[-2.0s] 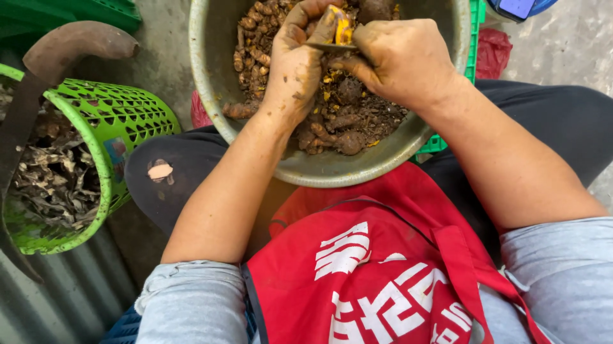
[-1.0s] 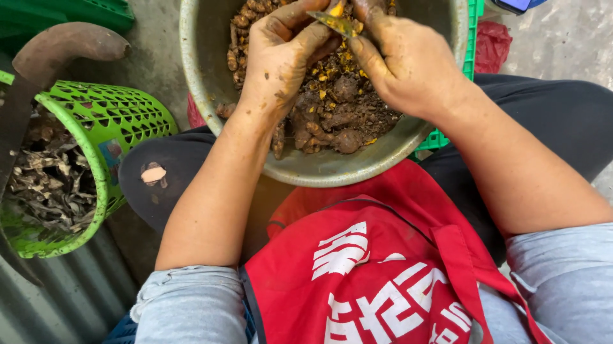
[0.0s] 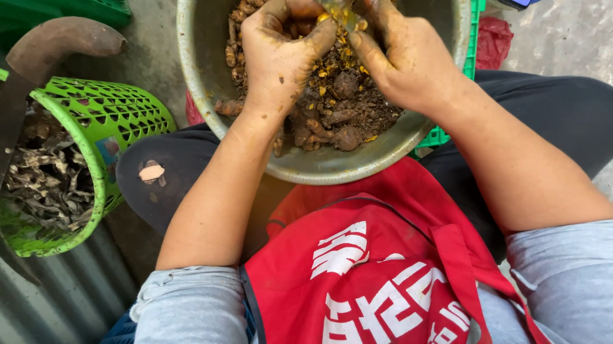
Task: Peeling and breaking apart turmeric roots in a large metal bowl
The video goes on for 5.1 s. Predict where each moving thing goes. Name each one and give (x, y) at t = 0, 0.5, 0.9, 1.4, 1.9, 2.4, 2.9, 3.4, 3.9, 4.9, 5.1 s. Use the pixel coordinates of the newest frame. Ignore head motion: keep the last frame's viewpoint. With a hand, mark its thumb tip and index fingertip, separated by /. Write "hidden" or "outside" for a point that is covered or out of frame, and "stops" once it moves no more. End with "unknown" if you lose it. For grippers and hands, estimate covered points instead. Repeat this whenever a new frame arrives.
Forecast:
small knife with wooden handle: (347, 17) (347, 16) (351, 11) (360, 6) (350, 18) (347, 18) (352, 16) (349, 19) (343, 20) stops
peeled turmeric root: (326, 14) (322, 14) (324, 15) (333, 3) (340, 4) (342, 4) (342, 10) (335, 11) (337, 7) (345, 7) (343, 6)
left hand: (334, 24)/(328, 12) (331, 22)/(325, 16) (331, 26)/(324, 13) (325, 6)/(323, 1) (333, 21)/(338, 4) (341, 19)/(348, 9) (341, 23)/(345, 3) (336, 17)/(344, 8) (331, 23)/(340, 9) (337, 23)/(347, 10) (339, 22)/(346, 12)
right hand: (356, 33)/(357, 9) (353, 33)/(351, 7) (354, 34)/(362, 7) (367, 23)/(362, 5) (357, 37)/(348, 9) (354, 37)/(345, 14) (361, 31)/(355, 14) (360, 36)/(357, 17) (353, 39)/(352, 15) unknown

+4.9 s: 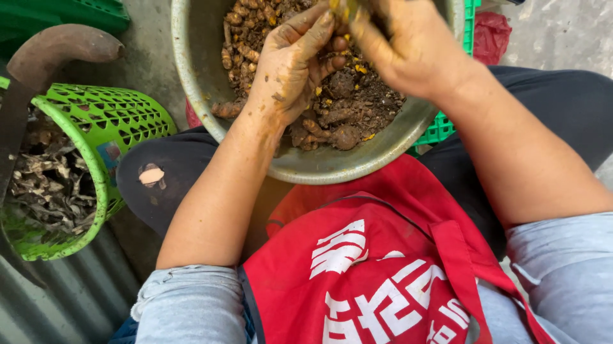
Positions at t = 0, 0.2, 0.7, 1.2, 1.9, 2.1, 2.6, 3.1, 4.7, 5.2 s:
small knife with wooden handle: (334, 18) (334, 18) (345, 7) (422, 97) (351, 8) (425, 99) (348, 9) (335, 35) (357, 47) (357, 34)
left hand: (330, 23)/(340, 9) (331, 21)/(338, 11) (331, 23)/(339, 6) (332, 24)/(339, 6) (332, 25)/(339, 7) (335, 26)/(342, 2) (327, 17)/(340, 6) (320, 18)/(335, 10) outside/(244, 9) (278, 33)/outside

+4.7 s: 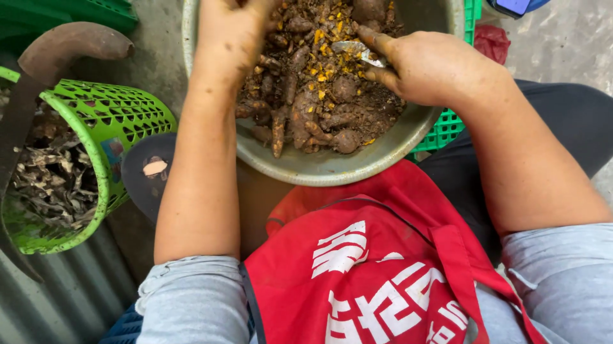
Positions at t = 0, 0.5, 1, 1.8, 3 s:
small knife with wooden handle: (362, 54) (362, 41) hidden hidden (358, 25)
left hand: outside/(254, 13) (285, 38)/(300, 6) (346, 32)/(348, 22) (345, 35)/(355, 24) (346, 33)/(360, 17)
right hand: (372, 77)/(359, 27) (383, 65)/(361, 20) (340, 63)/(370, 12) unknown

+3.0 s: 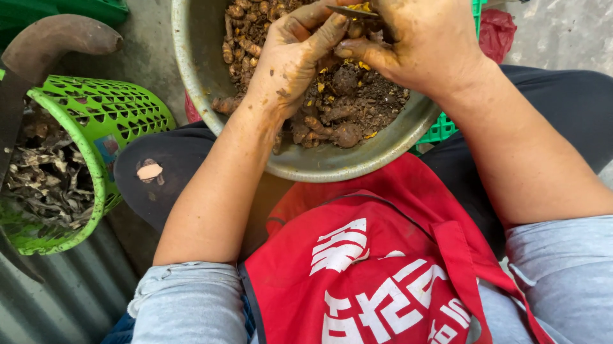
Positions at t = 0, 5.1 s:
left hand: (344, 23)/(359, 5) (336, 16)/outside

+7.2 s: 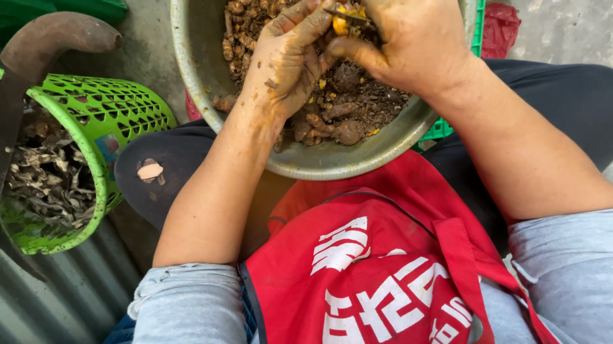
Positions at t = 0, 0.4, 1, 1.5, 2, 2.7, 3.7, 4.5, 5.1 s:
small knife with wooden handle: (351, 18) (347, 16) (341, 12) (342, 7) hidden hidden (340, 11) (347, 10) (355, 3)
knobby turmeric root: (340, 22) (329, 11) (335, 6) (334, 7) (339, 6) (340, 6) (329, 9) (336, 9) (339, 8)
left hand: (329, 12)/(335, 4) outside (332, 13)/outside (329, 12)/outside (335, 13)/outside (337, 12)/outside (325, 4)/outside (329, 10)/(329, 2) (331, 14)/(328, 1)

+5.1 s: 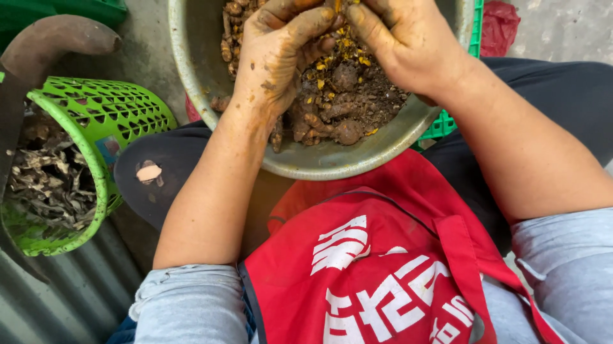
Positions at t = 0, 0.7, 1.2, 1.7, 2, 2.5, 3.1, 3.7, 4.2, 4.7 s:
small knife with wooden handle: (352, 3) (345, 13) (343, 12) (348, 8) (347, 9) (351, 6) (350, 6) (420, 104) (407, 95) (411, 93)
left hand: (329, 13)/(326, 0) (318, 7)/(317, 5) (322, 8)/(319, 1) (323, 5)/(321, 3) (328, 15)/outside (336, 16)/(332, 1) (336, 17)/(331, 3) (338, 13)/(327, 2) (334, 10)/(322, 3) (327, 26)/(331, 14)
right hand: (352, 10)/(343, 17) (351, 32)/(335, 32) (347, 29)/(341, 23) (349, 11)/(351, 25) (346, 19)/(341, 27) (351, 14)/(350, 20) (349, 13)/(332, 11) (352, 9)/(329, 13) (353, 14)/(332, 16) (355, 5)/(370, 40)

